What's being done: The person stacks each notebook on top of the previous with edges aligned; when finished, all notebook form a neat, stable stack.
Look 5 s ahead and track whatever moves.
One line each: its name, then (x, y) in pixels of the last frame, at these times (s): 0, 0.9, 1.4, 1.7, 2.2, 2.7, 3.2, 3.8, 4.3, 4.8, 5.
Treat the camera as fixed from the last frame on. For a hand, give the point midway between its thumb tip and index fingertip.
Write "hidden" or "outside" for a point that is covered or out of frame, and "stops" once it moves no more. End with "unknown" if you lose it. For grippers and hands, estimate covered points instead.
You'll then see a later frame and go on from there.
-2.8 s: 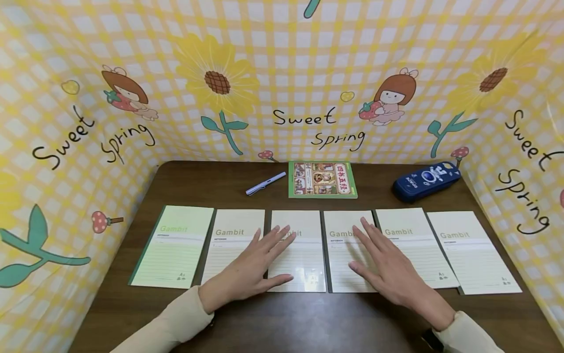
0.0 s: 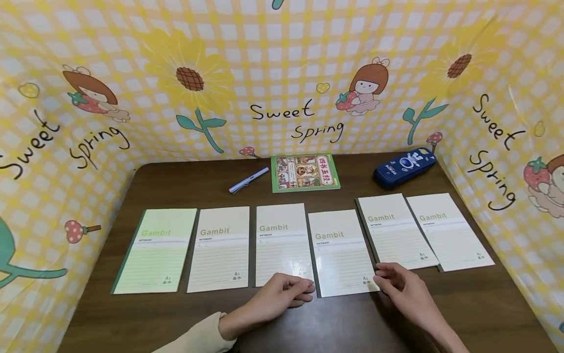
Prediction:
cream Gambit notebook: (343, 251) (346, 256) (341, 252) (323, 243) (292, 241) (284, 240) stops
left hand: (303, 282) (299, 277) (302, 281) (284, 273) (253, 266) (245, 263) (245, 266) (245, 262) (243, 262) (206, 260) (205, 268)
right hand: (363, 270) (366, 277) (361, 274) (342, 267) (310, 264) (301, 263) (299, 265) (297, 265) (294, 252) (243, 278) (228, 289)

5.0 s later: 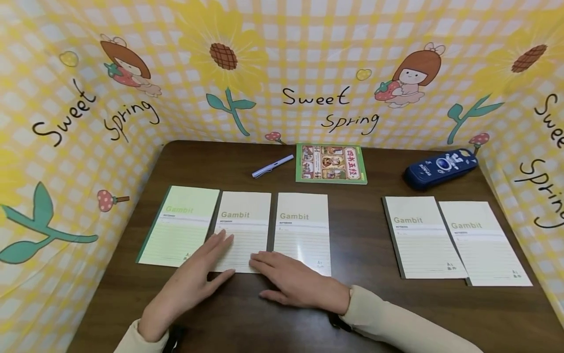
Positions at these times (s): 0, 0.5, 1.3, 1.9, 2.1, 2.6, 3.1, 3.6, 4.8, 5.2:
cream Gambit notebook: (241, 230) (241, 231) (239, 247) (238, 247) (238, 246) (237, 249) (234, 254) (233, 254) (253, 227) (285, 225)
left hand: (226, 252) (228, 266) (224, 275) (199, 260) (195, 258) (190, 254) (191, 263) (191, 263) (208, 240) (243, 238)
right hand: (247, 275) (243, 284) (241, 289) (257, 284) (258, 283) (260, 282) (254, 284) (251, 282) (276, 258) (306, 257)

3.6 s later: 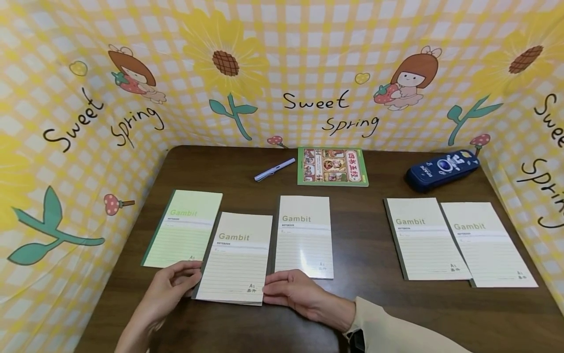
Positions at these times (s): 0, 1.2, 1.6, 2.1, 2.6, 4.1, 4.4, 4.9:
cream Gambit notebook: (236, 256) (256, 228) (287, 227) (307, 230) (307, 233) stops
left hand: (195, 266) (212, 242) (245, 240) (267, 243) (269, 248) (268, 247) (265, 247) (239, 242)
right hand: (254, 284) (278, 259) (308, 258) (324, 256) (324, 257) (321, 250) (311, 243) (277, 248)

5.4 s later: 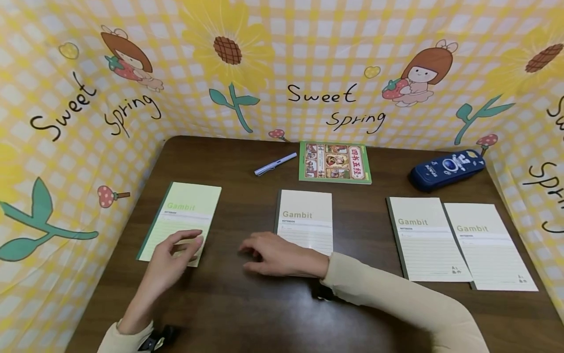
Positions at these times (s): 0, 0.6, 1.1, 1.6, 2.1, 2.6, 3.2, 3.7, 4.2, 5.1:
green Gambit notebook: (181, 222) (182, 222) (185, 222) (207, 212) (213, 209) (213, 209) (215, 214) (213, 221) (214, 218) (256, 202)
left hand: (196, 234) (168, 238) (173, 246) (201, 247) (207, 243) (186, 222) (173, 221) (176, 234) (175, 231) (213, 215)
right hand: (234, 257) (191, 261) (192, 266) (221, 250) (228, 240) (232, 213) (236, 216) (231, 222) (235, 220) (280, 211)

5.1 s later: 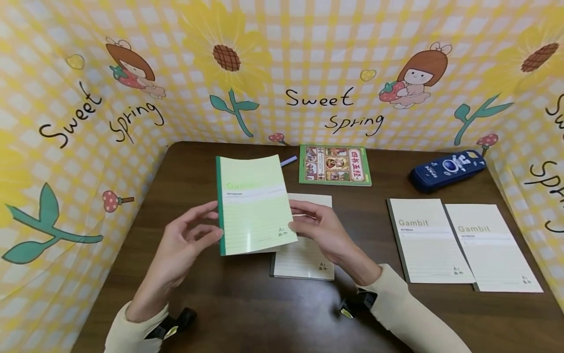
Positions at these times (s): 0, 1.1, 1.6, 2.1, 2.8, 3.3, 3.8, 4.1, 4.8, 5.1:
green Gambit notebook: (256, 204) (305, 229) stops
left hand: (213, 217) (266, 236) (268, 236) (267, 235) (269, 233) (288, 223) (334, 235) (357, 247) (397, 286) (395, 287)
right hand: (279, 213) (323, 242) (323, 248) (321, 248) (325, 245) (348, 244) (388, 244) (412, 251) (425, 271) (425, 270)

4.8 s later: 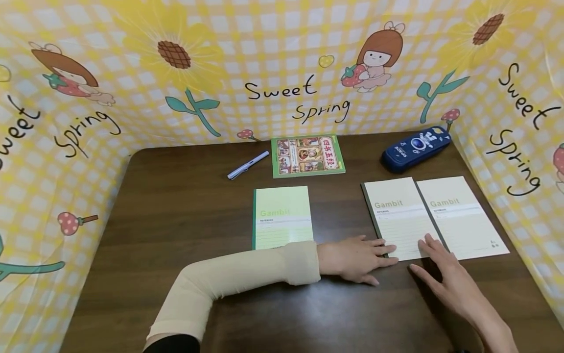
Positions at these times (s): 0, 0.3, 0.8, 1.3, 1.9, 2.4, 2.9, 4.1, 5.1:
cream Gambit notebook: (400, 218) (400, 217) (393, 218) (378, 223) (376, 224) (377, 224) (377, 225) (377, 222) (323, 222)
left hand: (376, 271) (375, 272) (365, 273) (345, 278) (343, 278) (352, 233) (342, 210) (336, 215) (281, 220)
right hand: (402, 252) (401, 252) (392, 256) (373, 265) (372, 267) (386, 236) (396, 225) (390, 220) (338, 215)

